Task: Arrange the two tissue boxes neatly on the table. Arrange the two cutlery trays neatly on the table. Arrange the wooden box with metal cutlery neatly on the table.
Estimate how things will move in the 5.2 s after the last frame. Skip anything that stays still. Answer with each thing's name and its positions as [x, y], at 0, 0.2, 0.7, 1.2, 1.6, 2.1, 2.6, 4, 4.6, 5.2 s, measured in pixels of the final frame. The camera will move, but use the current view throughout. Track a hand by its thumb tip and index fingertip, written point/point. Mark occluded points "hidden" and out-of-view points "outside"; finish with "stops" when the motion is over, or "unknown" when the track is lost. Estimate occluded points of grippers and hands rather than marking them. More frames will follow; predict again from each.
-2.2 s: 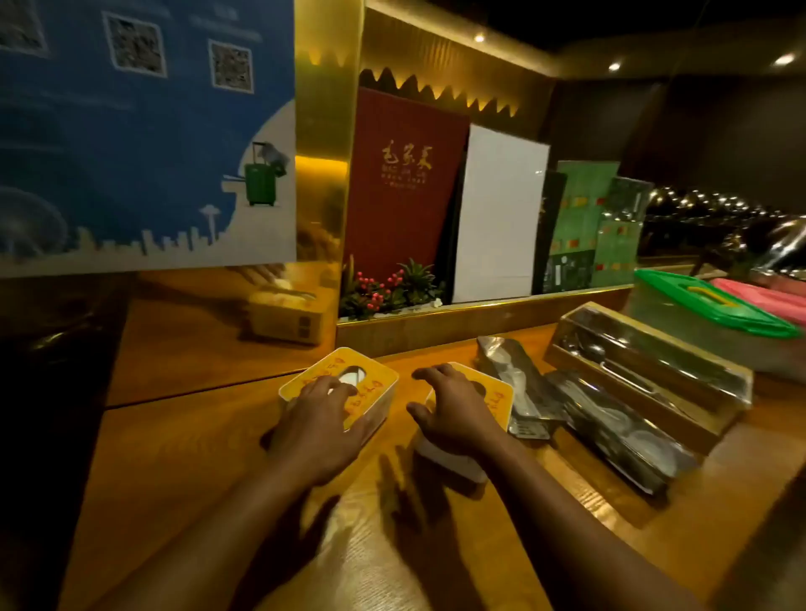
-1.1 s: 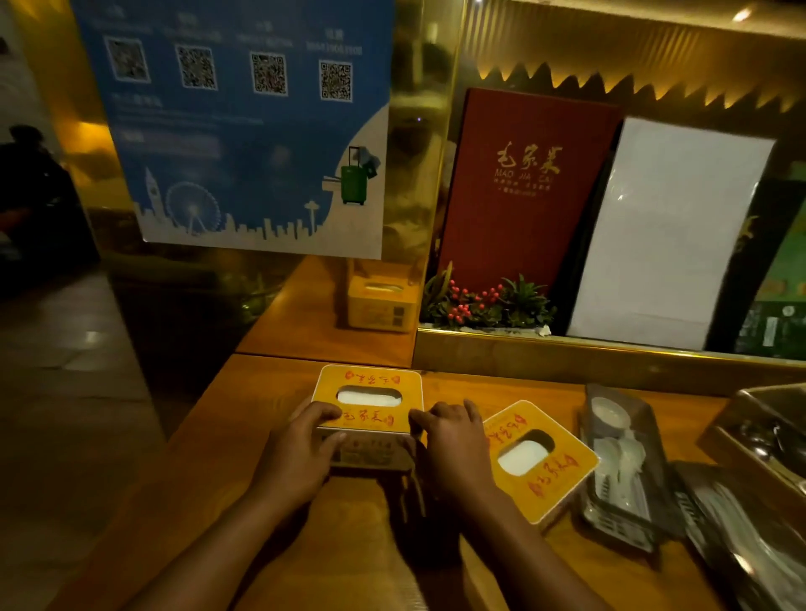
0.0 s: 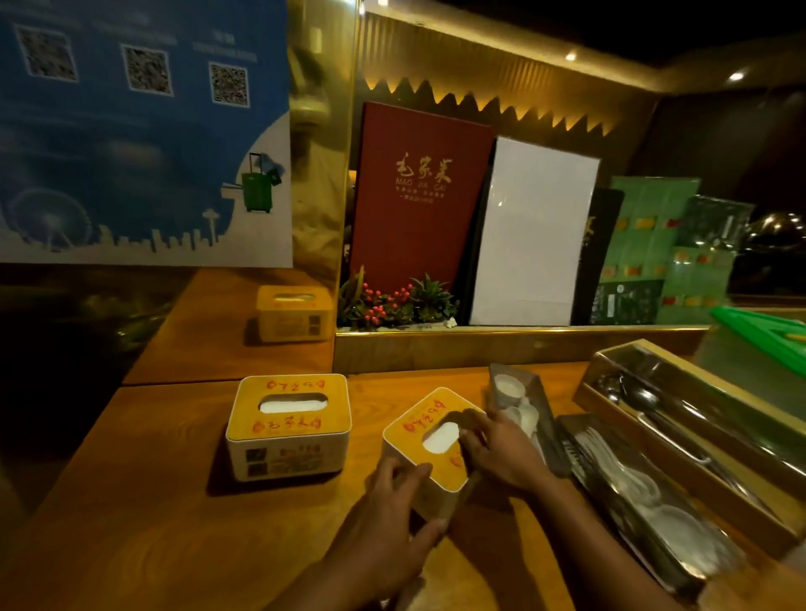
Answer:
white tissue box with yellow lid: [438, 448] [424, 448] [425, 450] [423, 449] [414, 442] stops
grey cutlery tray with spoons and small cup: [525, 416] [525, 416] [525, 416] [522, 420] [509, 432] [511, 446] [518, 447] [513, 438] stops
grey cutlery tray with stacked spoons and dish: [642, 498] [642, 498] [642, 498] [642, 498] [642, 498] [642, 498] [637, 492] [619, 469] stops
wooden box with metal cutlery: [699, 435] [699, 435] [699, 435] [699, 435] [699, 435] [699, 435] [699, 435] [728, 439] [709, 442] [667, 420]
left hand: [449, 515]/[431, 450] [426, 494]/[394, 430] [407, 479]/[389, 422] [428, 477]/[402, 420] [542, 500]/[542, 463] [567, 517]/[544, 469] [564, 517]/[543, 470] [756, 473]/[719, 438] [684, 397]/[634, 381] [633, 362]/[575, 342]
right hand: [459, 429]/[465, 412] [458, 449]/[461, 415] [466, 464]/[469, 433] [518, 468]/[516, 419] [547, 490]/[526, 444] [562, 521]/[542, 469] [654, 510]/[633, 455] outside outside [799, 444]/[800, 416]

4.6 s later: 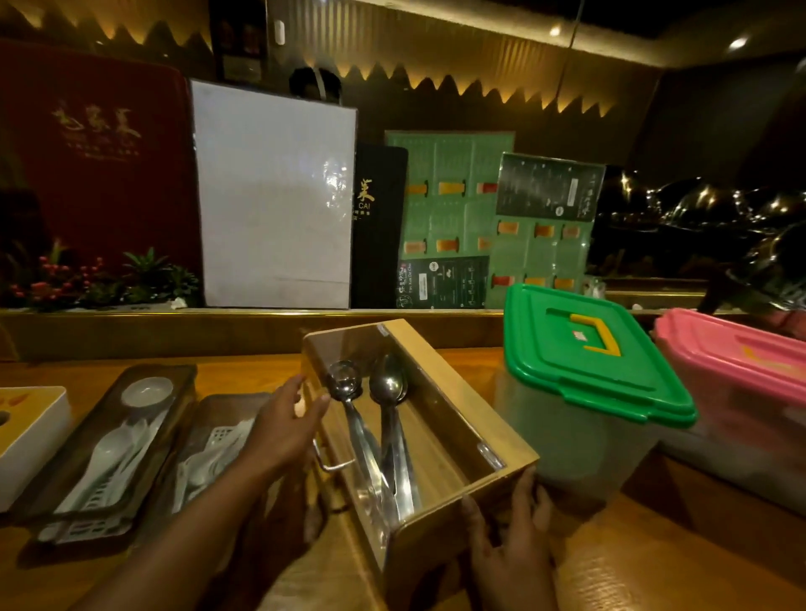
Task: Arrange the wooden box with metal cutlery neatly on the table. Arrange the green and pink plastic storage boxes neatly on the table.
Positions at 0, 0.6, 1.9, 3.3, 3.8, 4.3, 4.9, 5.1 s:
wooden box with metal cutlery: [409, 447] [387, 424] [401, 398] [390, 416] [388, 416] [379, 419] stops
storage box with green lid: [586, 388] [586, 388] [586, 388] [586, 388] [586, 388] [574, 378] [567, 367] [568, 366]
left hand: [328, 389]/[305, 370] [321, 346]/[288, 324] [336, 372]/[299, 353] [309, 472]/[281, 430] [328, 473]/[280, 429] [559, 374]/[522, 334] [636, 381]/[596, 362] [635, 382]/[597, 362]
right hand: [462, 502]/[532, 462] [447, 452]/[499, 415] [484, 434]/[494, 379] [511, 438]/[518, 389] [531, 446]/[528, 389] [677, 387]/[684, 361] [693, 373]/[680, 342] [691, 370]/[676, 339]

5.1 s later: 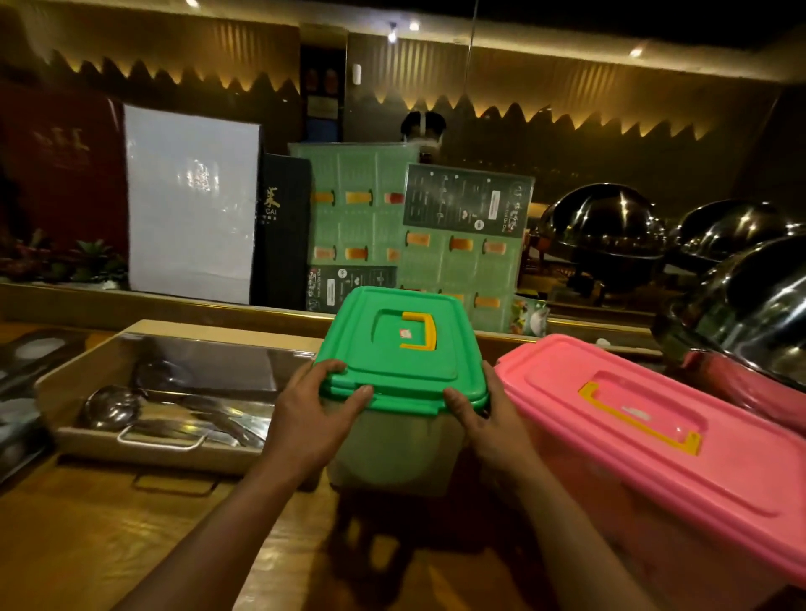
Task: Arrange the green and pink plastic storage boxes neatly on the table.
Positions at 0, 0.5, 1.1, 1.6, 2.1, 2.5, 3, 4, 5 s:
storage box with green lid: [399, 380] [398, 378] [385, 379] [385, 379] [385, 379] [385, 379] [385, 379] [385, 379] [422, 379]
storage box with pink lid: [655, 456] [655, 456] [617, 461] [583, 451] [569, 435] [580, 422] [582, 406] [604, 396] [609, 390]
left hand: [367, 390]/[346, 365] [361, 389]/[342, 360] [574, 477]/[569, 424] [794, 501]/[616, 423] [584, 415]/[533, 378] [567, 387]/[551, 361] [566, 373]/[548, 352] [558, 367]/[536, 335] [396, 362]/[379, 343]
right hand: [443, 389]/[462, 356] [438, 388]/[456, 359] [707, 427]/[703, 410] outside/[779, 451] [734, 503]/[739, 445] [709, 471]/[724, 427] [698, 443]/[715, 409] [635, 412]/[647, 374] [483, 406]/[500, 381]

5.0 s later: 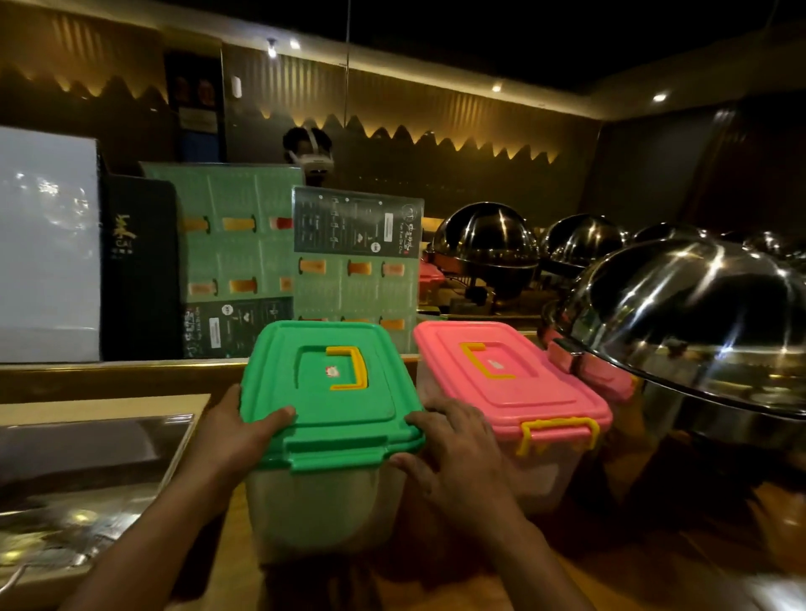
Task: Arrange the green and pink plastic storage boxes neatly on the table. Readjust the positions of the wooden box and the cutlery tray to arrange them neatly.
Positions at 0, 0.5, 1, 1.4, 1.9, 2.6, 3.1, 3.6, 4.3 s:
wooden box with metal cutlery: [88, 491] [88, 491] [88, 491] [88, 491] [88, 491] [62, 503] [126, 491] [155, 483] [152, 481]
storage box with green lid: [327, 426] [360, 421] [363, 422] [366, 415] [378, 415] [392, 413] stops
left hand: [293, 415]/[272, 394] [329, 407]/[308, 386] [330, 407]/[307, 386] [332, 407]/[307, 386] [214, 416]/[199, 381] unknown
right hand: [394, 452]/[409, 417] [430, 444]/[444, 405] [432, 447]/[445, 411] [434, 445]/[446, 414] [342, 452]/[349, 426] [120, 525]/[154, 471] [204, 518]/[235, 477] [240, 503]/[273, 466] [252, 497]/[284, 461]

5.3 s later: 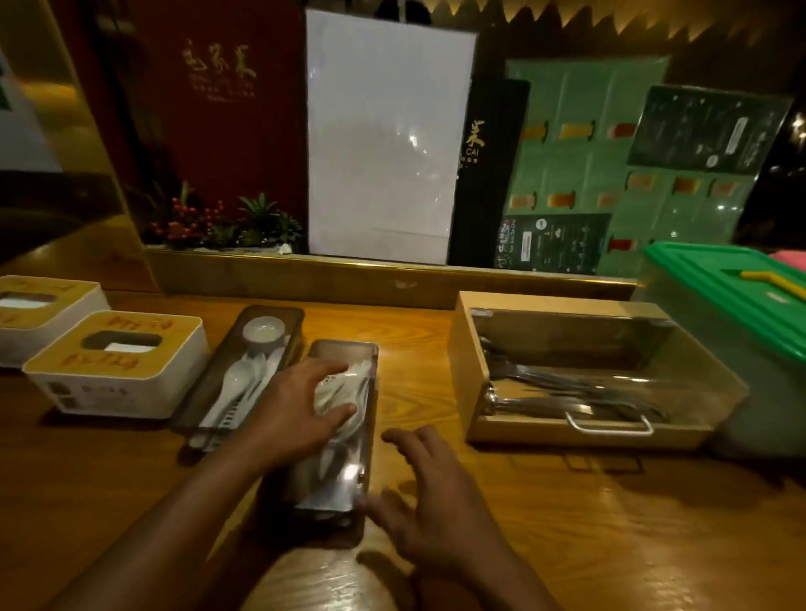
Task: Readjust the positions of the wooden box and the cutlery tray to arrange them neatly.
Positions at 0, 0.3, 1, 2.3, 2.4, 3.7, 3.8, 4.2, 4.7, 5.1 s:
grey cutlery tray with spoons and small cup: [242, 375] [242, 375] [242, 375] [242, 375] [242, 375] [352, 386] stops
grey cutlery tray with stacked spoons and dish: [334, 428] [330, 423] [412, 397] [429, 383] stops
left hand: [354, 405]/[349, 359] [326, 429]/[323, 373] [399, 411]/[382, 357] [366, 388]/[360, 345] [324, 377]/[328, 345] [317, 378]/[320, 338] [321, 377]/[328, 337] [329, 378]/[332, 339] [332, 379]/[333, 337] [327, 374]/[316, 335]
right hand: [356, 499]/[379, 432] [303, 520]/[346, 430] [434, 460]/[449, 423] [360, 447]/[380, 411] [298, 449]/[322, 399] [346, 444]/[369, 407] [347, 440]/[371, 406] [355, 438]/[378, 402] [358, 438]/[381, 399] [331, 441]/[378, 397]

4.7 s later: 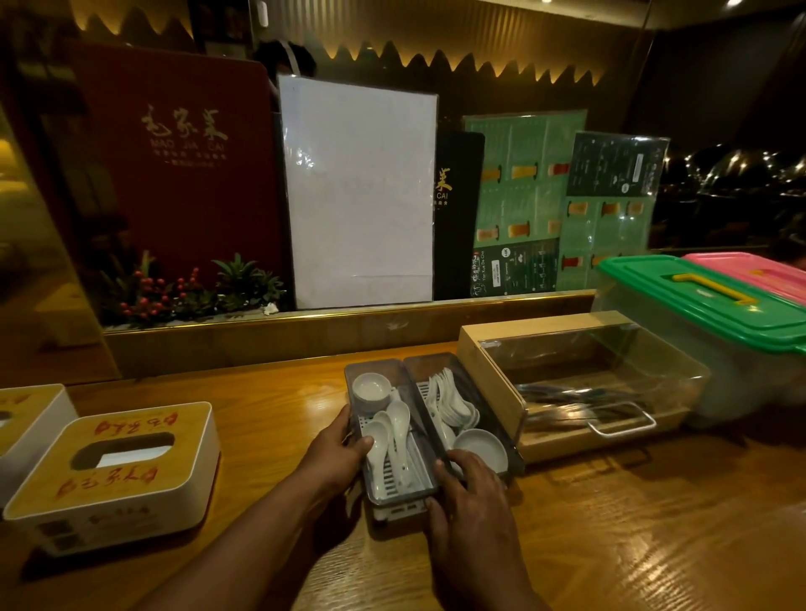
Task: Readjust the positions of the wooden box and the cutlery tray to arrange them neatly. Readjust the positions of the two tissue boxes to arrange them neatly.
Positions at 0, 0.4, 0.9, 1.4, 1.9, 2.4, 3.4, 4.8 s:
white tissue box with yellow lid: [25, 431] [25, 431] [25, 431] [25, 431] [25, 431] [25, 431] outside [96, 412]
white tissue box with yellow lid: [120, 475] [120, 475] [120, 475] [165, 461] [274, 411] [291, 400] stops
left hand: [368, 439]/[357, 394] [366, 434]/[338, 395] [190, 440]/[189, 395] [124, 462]/[92, 424] [236, 417]/[231, 393] [254, 403]/[254, 380] outside [121, 432]/[109, 389]
right hand: [423, 494]/[432, 449] [401, 505]/[430, 447] [192, 514]/[224, 441] [192, 475]/[225, 436] [308, 422]/[328, 398] [322, 413]/[343, 389] outside/[19, 413] [191, 438]/[216, 414]

